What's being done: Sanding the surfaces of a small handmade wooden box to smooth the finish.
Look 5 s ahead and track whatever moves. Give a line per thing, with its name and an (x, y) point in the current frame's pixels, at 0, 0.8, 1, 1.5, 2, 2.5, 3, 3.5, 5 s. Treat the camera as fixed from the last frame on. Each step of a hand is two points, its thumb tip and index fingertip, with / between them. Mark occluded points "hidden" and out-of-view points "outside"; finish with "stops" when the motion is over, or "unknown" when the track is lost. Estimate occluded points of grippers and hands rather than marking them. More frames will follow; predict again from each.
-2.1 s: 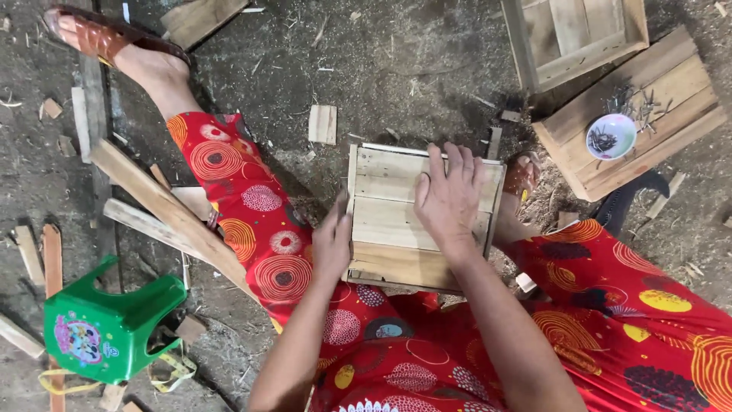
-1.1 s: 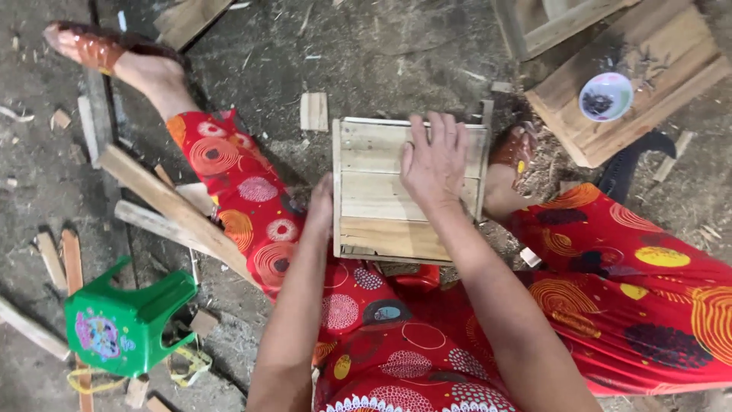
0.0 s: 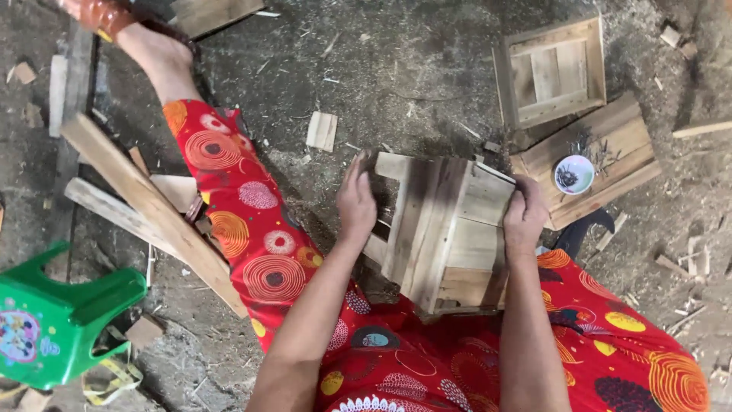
gray piece of sandpaper: (368, 160) (369, 153) (370, 151) (370, 147) (365, 185) (386, 170) (383, 204) (380, 238) hidden
left hand: (369, 175)/(368, 162) (415, 173)/(422, 151) (410, 183)/(417, 159) (366, 154)/(370, 149) (371, 185)/(363, 185) (387, 185)/(390, 166) (392, 275)/(397, 251) (379, 251)/(375, 226) (429, 169)/(437, 144)
right hand: (516, 194)/(509, 179) (512, 194)/(506, 185) (511, 195)/(502, 183) (477, 189)/(475, 177) (496, 197)/(496, 183) (528, 192)/(520, 182) (528, 189)/(521, 179) (533, 193)/(527, 182) (526, 198)/(521, 185)

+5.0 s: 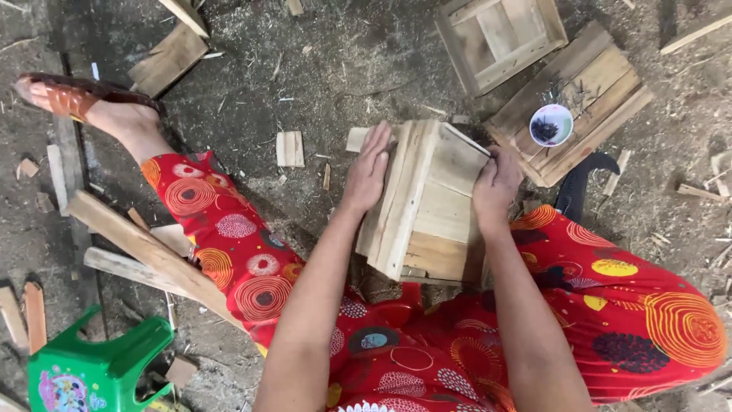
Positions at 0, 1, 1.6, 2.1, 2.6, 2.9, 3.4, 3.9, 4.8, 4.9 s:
small wooden slatted box: (426, 200) (422, 218) (421, 220) (419, 219) (423, 212) (424, 197) (358, 224) (369, 214) (371, 225) (371, 225)
gray piece of sandpaper: hidden (349, 145) (341, 155) (352, 177) (384, 145) (408, 121) hidden hidden (366, 232) (374, 247)
left hand: (384, 154)/(389, 128) (350, 158)/(351, 140) (335, 153)/(339, 151) (352, 193)/(349, 174) (392, 210)/(396, 177) (398, 150)/(410, 121) (303, 264)/(311, 257) (292, 239)/(303, 236) (380, 243)/(383, 219) (386, 260)/(389, 236)
right hand: (491, 162)/(484, 150) (489, 159)/(475, 151) (486, 159)/(471, 152) (480, 159)/(470, 150) (472, 156)/(467, 148) (481, 158)/(478, 149) (396, 175)/(395, 153) (427, 200)/(442, 181) (412, 187)/(421, 148) (415, 188)/(425, 147)

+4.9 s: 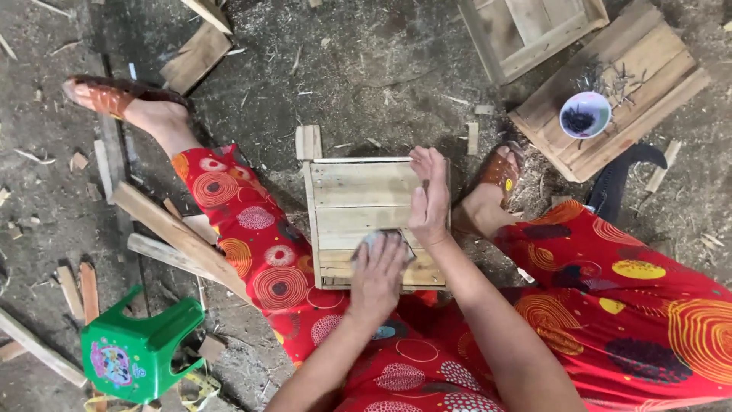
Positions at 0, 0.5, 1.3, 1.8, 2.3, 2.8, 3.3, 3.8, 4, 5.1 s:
small wooden slatted box: (375, 223) (373, 229) (379, 224) (384, 222) (378, 225) (379, 225) (387, 220) (377, 215) (379, 208) (378, 206)
gray piece of sandpaper: (382, 244) (391, 192) (291, 154) (306, 176) (389, 225) (409, 256) (327, 247) (340, 233) (354, 247) (363, 249)
left hand: (395, 257)/(398, 233) (403, 209)/(405, 180) (327, 168)/(324, 144) (324, 192)/(324, 165) (405, 254)/(415, 229) (428, 289)/(435, 266) (327, 258)/(320, 233) (348, 253)/(346, 231) (365, 266)/(362, 241) (372, 267)/(377, 246)
right hand: (419, 186)/(431, 144) (444, 182)/(456, 143) (379, 248)/(371, 250) (454, 207)/(455, 192) (490, 185)/(496, 163) (448, 187)/(449, 158) (449, 175)/(459, 152) (410, 206)/(411, 179) (388, 192)/(384, 168) (388, 191)/(384, 165)

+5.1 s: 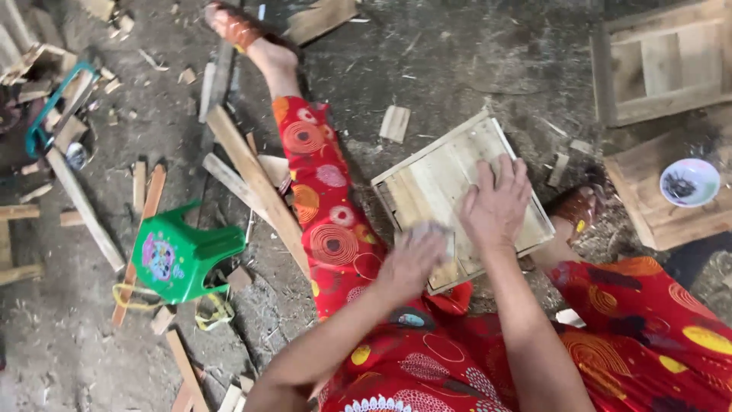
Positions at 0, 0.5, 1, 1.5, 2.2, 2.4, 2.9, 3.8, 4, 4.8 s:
gray piece of sandpaper: (430, 237) (439, 216) (472, 180) (487, 136) (505, 176) (489, 182) (405, 149) (541, 190) (490, 208) (518, 208)
left hand: (433, 257)/(446, 238) (444, 236)/(457, 211) (479, 205)/(495, 182) (491, 171)/(507, 147) (496, 207)/(514, 192) (482, 208)/(504, 189) (410, 145)/(404, 162) (463, 214)/(460, 180) (466, 206)/(467, 172) (439, 166)/(410, 148)
right hand: (473, 189)/(480, 162) (499, 192)/(515, 165) (514, 199)/(532, 168) (516, 199)/(530, 167) (529, 197)/(552, 170) (533, 199)/(555, 171) (524, 196)/(543, 167) (532, 211)/(536, 192) (493, 214)/(484, 201) (499, 212)/(494, 203)

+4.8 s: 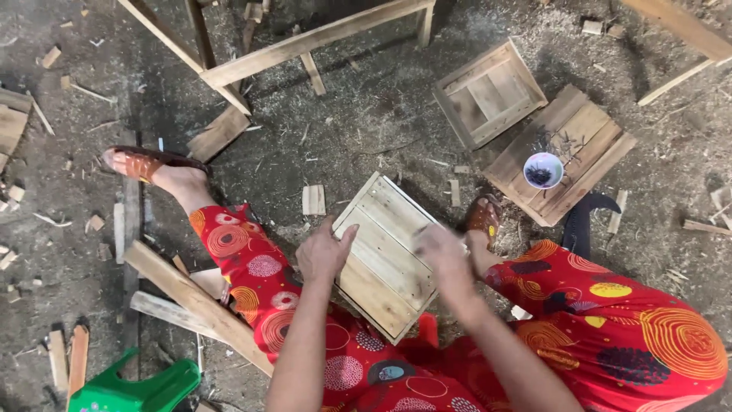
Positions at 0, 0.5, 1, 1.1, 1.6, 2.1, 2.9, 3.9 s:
small wooden slatted box: (383, 256) (378, 253) (376, 256) (375, 256) (375, 255) (390, 256) (374, 231) (373, 219)
gray piece of sandpaper: (426, 240) (428, 233) (438, 225) (399, 265) (380, 291) (385, 245) (392, 175) (409, 224)
left hand: (356, 225)/(328, 218) (365, 246)/(351, 221) (365, 246)/(352, 223) (364, 245)/(351, 223) (362, 246)/(348, 222) (337, 244)/(319, 236) (379, 214)/(361, 188) (370, 223)/(351, 195)
right hand: (412, 248)/(406, 242) (442, 239)/(430, 230) (433, 238)/(431, 237) (406, 264)/(405, 265) (388, 293)/(379, 285) (462, 255)/(468, 239) (394, 183)/(384, 174) (410, 226)/(402, 221)

